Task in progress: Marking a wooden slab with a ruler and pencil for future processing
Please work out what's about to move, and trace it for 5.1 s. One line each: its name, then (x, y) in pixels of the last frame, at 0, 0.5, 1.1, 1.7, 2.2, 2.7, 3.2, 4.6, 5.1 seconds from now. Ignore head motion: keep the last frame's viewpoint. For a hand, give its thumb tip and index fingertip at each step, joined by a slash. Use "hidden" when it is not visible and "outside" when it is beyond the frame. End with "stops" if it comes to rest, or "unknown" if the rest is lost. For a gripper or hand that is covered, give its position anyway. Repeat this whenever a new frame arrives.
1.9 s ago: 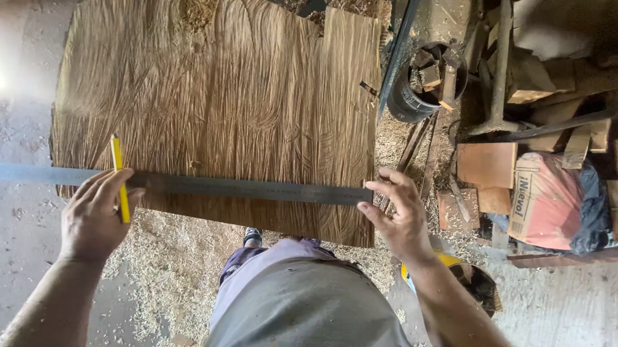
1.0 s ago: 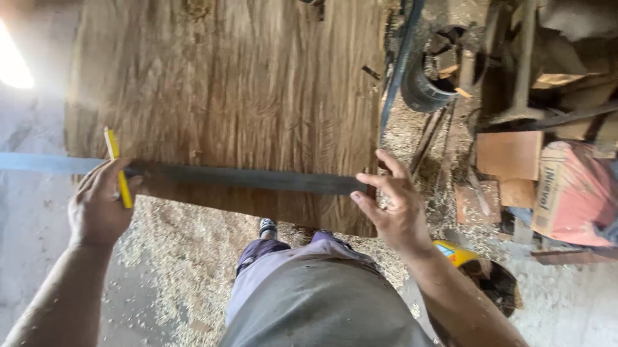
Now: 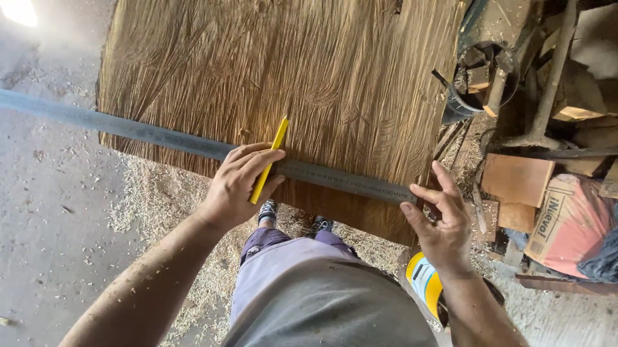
long steel ruler: (198, 146) (206, 149) (209, 149) (207, 149) (208, 148) (209, 148) (207, 148) (318, 179) (324, 193)
yellow carpenter pencil: (270, 159) (260, 174) (291, 144) (292, 151) (292, 151) (294, 148) (293, 145) (379, 243) (366, 245)
left hand: (281, 178)/(284, 154) (277, 174)/(279, 173) (312, 148)/(316, 152) (315, 153)/(315, 159) (315, 150)/(315, 157) (316, 148)/(316, 155) (313, 146)/(311, 157) (362, 257)/(379, 249) (345, 249)/(357, 245)

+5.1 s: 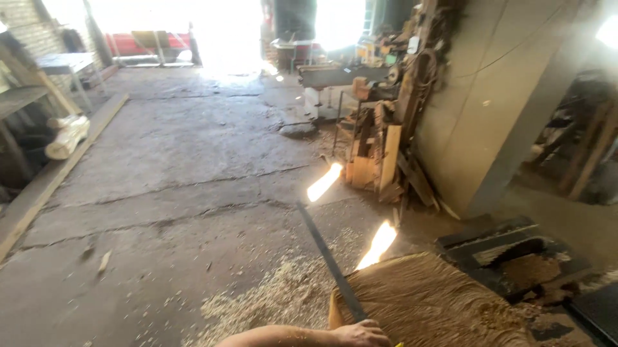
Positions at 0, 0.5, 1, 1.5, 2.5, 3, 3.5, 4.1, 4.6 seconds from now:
long steel ruler: (348, 293) (250, 286) (254, 214) (278, 173) (277, 167) (272, 162) (267, 170) (275, 172) (273, 172)
yellow carpenter pencil: (399, 344) (280, 294) (251, 228) (266, 183) (271, 178) (275, 172) (335, 149) stops
left hand: outside/(391, 345) (293, 309)/(288, 298) (268, 236)/(267, 214) (281, 188)/(279, 171) (285, 178)/(286, 166) (293, 168)/(293, 157) (353, 152)/(346, 164) stops

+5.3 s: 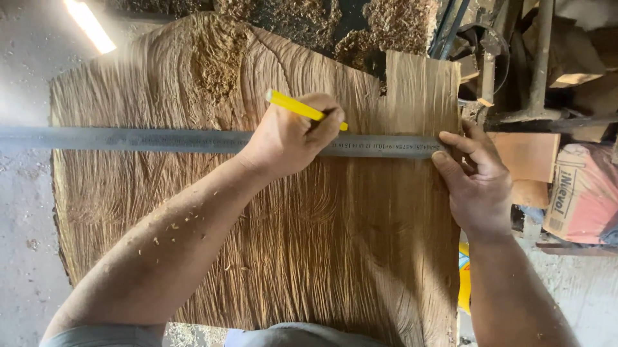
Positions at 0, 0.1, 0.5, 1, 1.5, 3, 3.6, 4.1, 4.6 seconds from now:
long steel ruler: (212, 141) (213, 140) (214, 141) (212, 141) (216, 140) (157, 219) (382, 154) (415, 218) (380, 335)
yellow carpenter pencil: (307, 111) (306, 110) (308, 111) (306, 109) (307, 107) (145, 254) (398, 303) outside outside
left hand: (339, 116)/(337, 128) (340, 115)/(338, 127) (341, 116)/(337, 130) (339, 116)/(339, 127) (339, 115)/(337, 130) (170, 227)/(175, 222) (423, 321)/(444, 298) outside outside
right hand: (438, 155)/(445, 137) (438, 155)/(445, 137) (439, 155)/(446, 137) (438, 155)/(445, 138) (438, 155)/(446, 137) (433, 290)/(449, 290) outside/(428, 324) outside/(457, 338) outside

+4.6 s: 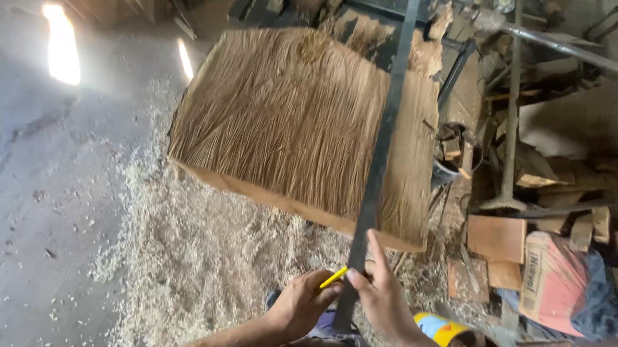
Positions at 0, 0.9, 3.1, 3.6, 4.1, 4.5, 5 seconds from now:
long steel ruler: (380, 154) (372, 163) (387, 135) (384, 142) (379, 150) (372, 144) (369, 138)
yellow carpenter pencil: (330, 280) (326, 290) hidden (338, 280) (343, 265) (331, 255) (325, 249)
left hand: (342, 287)/(328, 296) (341, 285)/(346, 283) unknown
right hand: (350, 268)/(375, 230) (371, 168)/(374, 139) (382, 157)/(385, 134) (383, 150)/(384, 132) (382, 148)/(382, 128) (373, 148)/(380, 125) (368, 152)/(376, 121)

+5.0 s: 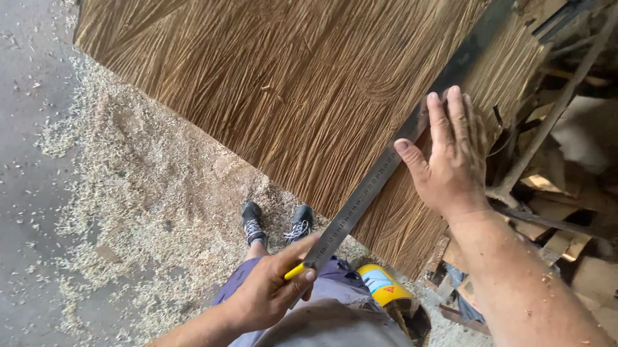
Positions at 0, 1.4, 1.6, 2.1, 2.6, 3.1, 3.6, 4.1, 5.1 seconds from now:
long steel ruler: (415, 127) (417, 119) (418, 117) (425, 105) (426, 97) (428, 96) (430, 96) (416, 113) (429, 100)
yellow carpenter pencil: (294, 273) (305, 268) (306, 266) (305, 264) (303, 264) (305, 266) (309, 267) stops
left hand: (312, 273)/(322, 238) (325, 276)/(332, 225) (326, 272)/(332, 222) (323, 268)/(331, 221) (322, 269)/(331, 226) (327, 271)/(332, 224) (327, 274)/(339, 224) stops

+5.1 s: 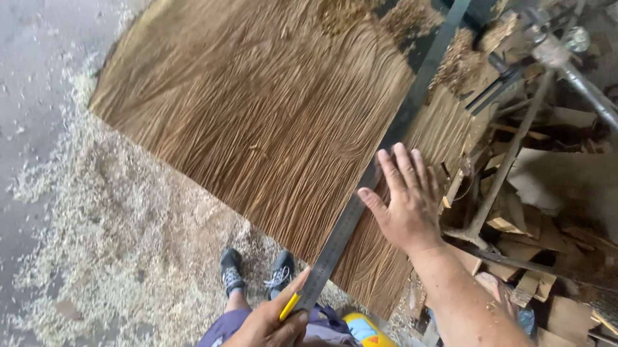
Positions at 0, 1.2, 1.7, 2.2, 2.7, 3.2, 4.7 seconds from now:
long steel ruler: (381, 159) (389, 175) (392, 168) (399, 156) (411, 163) (400, 175) (395, 173)
yellow carpenter pencil: (289, 307) (291, 309) (287, 310) (311, 259) (337, 270) (326, 313) outside
left hand: (300, 315)/(312, 267) (311, 325)/(318, 283) (297, 316)/(309, 279) (338, 249)/(346, 230) (349, 262)/(361, 237) (341, 298)/(351, 278) outside/(307, 314)
right hand: (365, 193)/(382, 150) (371, 193)/(403, 129) (374, 196)/(405, 125) (379, 198)/(410, 126) (378, 194)/(412, 125) (377, 194)/(409, 126) (370, 203)/(408, 125)

